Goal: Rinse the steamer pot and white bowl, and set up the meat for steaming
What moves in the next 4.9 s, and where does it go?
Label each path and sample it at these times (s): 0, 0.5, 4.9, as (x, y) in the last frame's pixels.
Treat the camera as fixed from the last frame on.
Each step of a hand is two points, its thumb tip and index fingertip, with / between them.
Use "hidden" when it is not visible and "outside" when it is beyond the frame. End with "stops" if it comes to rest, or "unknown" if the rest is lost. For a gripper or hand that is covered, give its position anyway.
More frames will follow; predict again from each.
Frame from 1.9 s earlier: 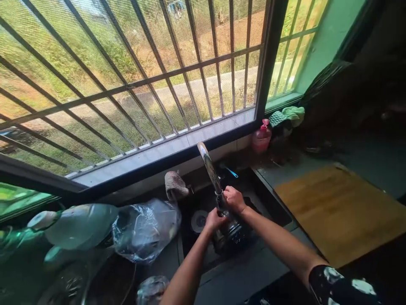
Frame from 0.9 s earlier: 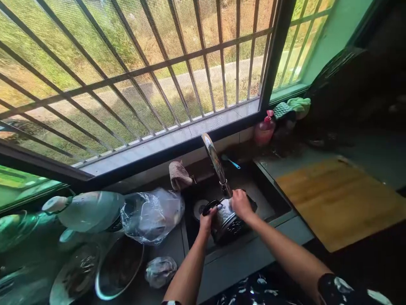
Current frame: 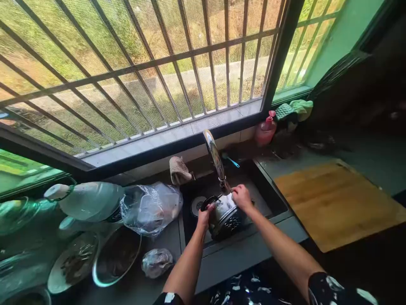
steel steamer pot with black handles: (225, 217) (229, 215) (226, 201)
left hand: (216, 205)/(213, 208) (210, 211)/(207, 212) (218, 185)/(217, 193)
right hand: (233, 194)/(230, 193) (236, 193)/(236, 190) (251, 185)/(252, 189)

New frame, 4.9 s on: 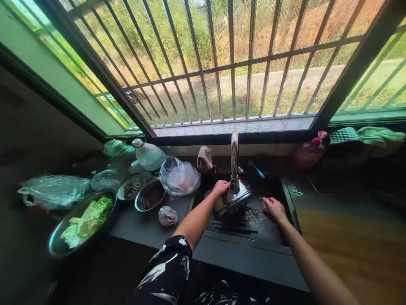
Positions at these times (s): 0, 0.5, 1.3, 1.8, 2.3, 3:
steel steamer pot with black handles: (233, 199) (233, 199) (232, 200) (229, 203) (235, 204) (242, 207)
right hand: (264, 198)/(264, 202) (262, 209)/(262, 212) (265, 214)/(265, 217) (267, 212)/(265, 214) (257, 215)/(259, 218) (268, 215)/(268, 219)

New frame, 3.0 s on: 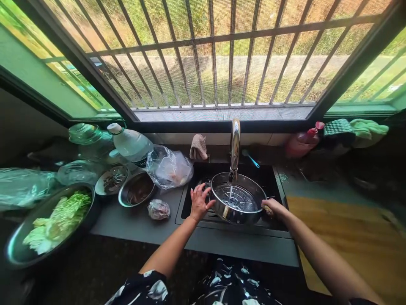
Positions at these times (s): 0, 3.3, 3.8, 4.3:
steel steamer pot with black handles: (237, 198) (226, 192) (239, 194) (252, 196)
left hand: (215, 201)/(211, 189) (200, 176)/(203, 178) unknown
right hand: (262, 205)/(263, 209) (266, 170)/(269, 172) (268, 191)/(270, 188) (262, 193)/(261, 190)

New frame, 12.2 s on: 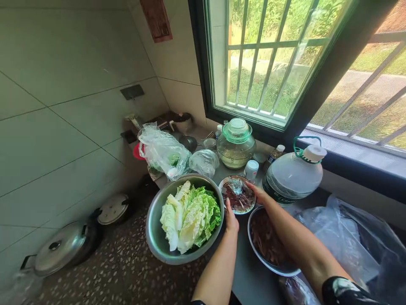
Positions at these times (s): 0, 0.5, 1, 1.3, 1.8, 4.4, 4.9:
white bowl of meat with plastic wrap: (237, 194) (248, 188) (348, 283) outside hidden hidden hidden
right hand: (244, 182)/(242, 185) (259, 180)/(256, 174) outside/(395, 293) unknown

